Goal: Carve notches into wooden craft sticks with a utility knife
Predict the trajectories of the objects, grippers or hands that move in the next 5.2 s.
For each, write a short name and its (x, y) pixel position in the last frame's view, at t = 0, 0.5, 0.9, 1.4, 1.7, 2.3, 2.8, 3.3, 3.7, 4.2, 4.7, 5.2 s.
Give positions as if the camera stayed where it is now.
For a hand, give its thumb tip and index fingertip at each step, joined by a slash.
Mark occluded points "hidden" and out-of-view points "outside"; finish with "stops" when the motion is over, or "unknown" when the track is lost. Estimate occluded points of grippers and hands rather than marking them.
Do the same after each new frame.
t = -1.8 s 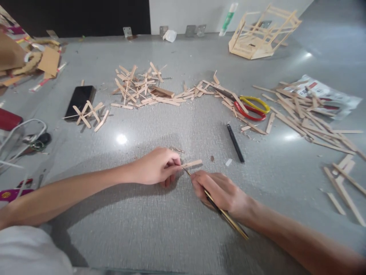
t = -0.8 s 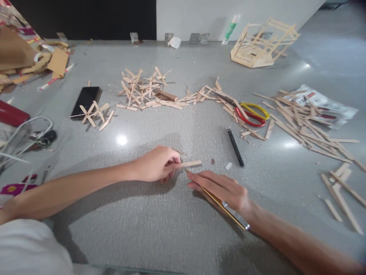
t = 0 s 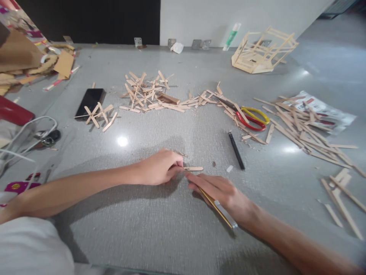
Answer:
yellow utility knife: (210, 200) (202, 201) (221, 190) (198, 206) (194, 207) (200, 207) (200, 204) (205, 197) (232, 175) (227, 198) stops
wooden craft stick: (190, 169) (190, 167) (187, 166) (188, 166) (187, 167) (186, 165) (185, 164) (185, 165) (192, 161) (193, 161) (190, 162) (194, 161)
left hand: (184, 169)/(176, 178) (187, 170)/(178, 177) (188, 169)/(177, 176) (184, 169)/(180, 176) (183, 169)/(180, 176) (184, 167)/(179, 175) (183, 168)/(178, 175) (186, 168)/(179, 175) (192, 156)/(185, 169) (203, 168)/(199, 173) (197, 175)/(200, 175) (197, 172)/(199, 172)
right hand: (193, 188)/(182, 175) (193, 187)/(181, 174) (199, 179)/(191, 176) (191, 187)/(183, 179) (189, 189)/(181, 179) (191, 188)/(183, 179) (191, 187)/(179, 176) (198, 180)/(188, 169) (207, 166)/(203, 167) (207, 176)/(204, 184) stops

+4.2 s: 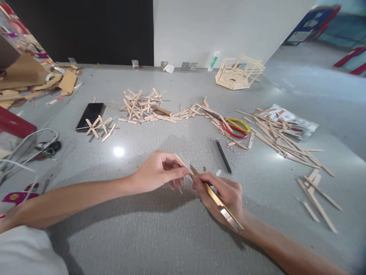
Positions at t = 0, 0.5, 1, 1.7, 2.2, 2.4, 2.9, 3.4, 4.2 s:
yellow utility knife: (215, 198) (216, 200) (217, 199) (201, 202) (197, 204) (199, 205) (203, 204) (209, 196) (214, 201)
wooden craft stick: (184, 166) (182, 166) (185, 165) (184, 166) (182, 170) (182, 172) (185, 173) (186, 169) (178, 190)
left hand: (192, 171)/(190, 176) (188, 178)/(191, 178) (187, 175)/(190, 176) (188, 174)/(187, 177) (183, 177)/(181, 181) (184, 179)/(183, 181) (191, 181)/(190, 184) (182, 154)/(186, 157) (186, 186)/(187, 193)
right hand: (197, 179)/(196, 187) (196, 181)/(193, 190) (198, 180)/(196, 189) (193, 184)/(190, 182) (191, 185)/(190, 184) (191, 186)/(191, 185) (195, 186)/(193, 187) (201, 183)/(196, 179) (201, 188)/(195, 183)

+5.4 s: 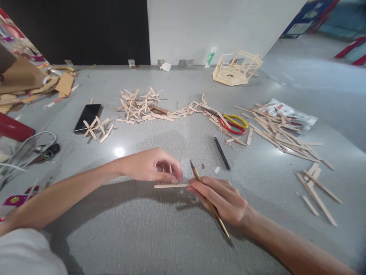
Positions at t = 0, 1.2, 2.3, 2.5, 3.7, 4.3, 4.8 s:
yellow utility knife: (209, 199) (214, 188) (212, 183) (205, 191) (195, 196) (197, 196) (193, 197)
wooden craft stick: (173, 186) (185, 161) (181, 165) (177, 166) stops
left hand: (180, 184)/(178, 185) (172, 163)/(185, 149) (176, 163)/(169, 172) (173, 165)/(168, 175) (171, 164)/(167, 173) stops
right hand: (195, 189)/(191, 186) (200, 174)/(197, 178) (197, 170)/(196, 161) (192, 179)/(185, 172) (184, 184)/(177, 176) (184, 182)/(177, 173) (182, 184)/(174, 176)

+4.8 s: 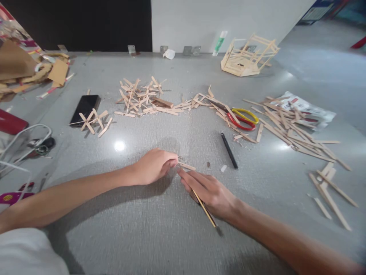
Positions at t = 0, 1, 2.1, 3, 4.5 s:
yellow utility knife: (198, 198) (190, 202) (193, 204) (197, 196) (220, 181)
wooden craft stick: (182, 164) (185, 165) (183, 163) (182, 163) (192, 159)
left hand: (174, 162)/(168, 171) (173, 162)/(167, 171) (172, 161)/(169, 171) (176, 162)/(168, 171) (182, 156)/(185, 165)
right hand: (186, 183)/(177, 175) (188, 180)/(182, 177) (189, 181)/(184, 188) (188, 180)/(184, 186) (208, 166)/(202, 158)

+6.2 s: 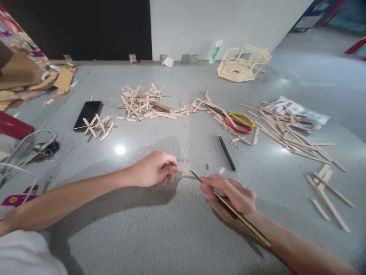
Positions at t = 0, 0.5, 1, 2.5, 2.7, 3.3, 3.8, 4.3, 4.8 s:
yellow utility knife: (227, 205) (215, 195) (216, 187) (216, 204) (215, 203) (209, 205) (199, 212) (209, 200) (206, 202)
left hand: (182, 169)/(176, 179) (180, 171)/(172, 179) (180, 170)/(172, 179) (175, 174)/(170, 182) (177, 174)/(171, 182) (178, 173)/(170, 182) (181, 174)/(169, 181) (177, 170)/(173, 176) (177, 171)/(172, 177)
right hand: (204, 185)/(200, 185) (193, 179)/(193, 186) (191, 175)/(194, 185) (191, 187)/(195, 195) (191, 186)/(194, 194) (190, 189)/(191, 197) (189, 193)/(183, 196) (189, 185)/(186, 189) (188, 186)/(187, 191)

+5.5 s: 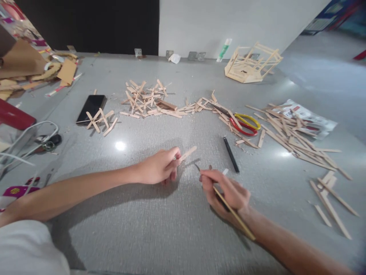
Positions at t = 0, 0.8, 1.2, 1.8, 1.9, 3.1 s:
yellow utility knife: (225, 202) (230, 205) (203, 207) (205, 205) (205, 205) (202, 206)
wooden craft stick: (185, 156) (200, 163) (190, 168) stops
left hand: (183, 163)/(180, 167) (186, 171)/(187, 181) (183, 172)/(171, 180) (180, 172)/(171, 181) stops
right hand: (205, 180)/(200, 178) (205, 182)/(204, 181) (191, 182)/(193, 190) (190, 182)/(192, 192) (189, 183)/(192, 192) (195, 183)/(192, 190)

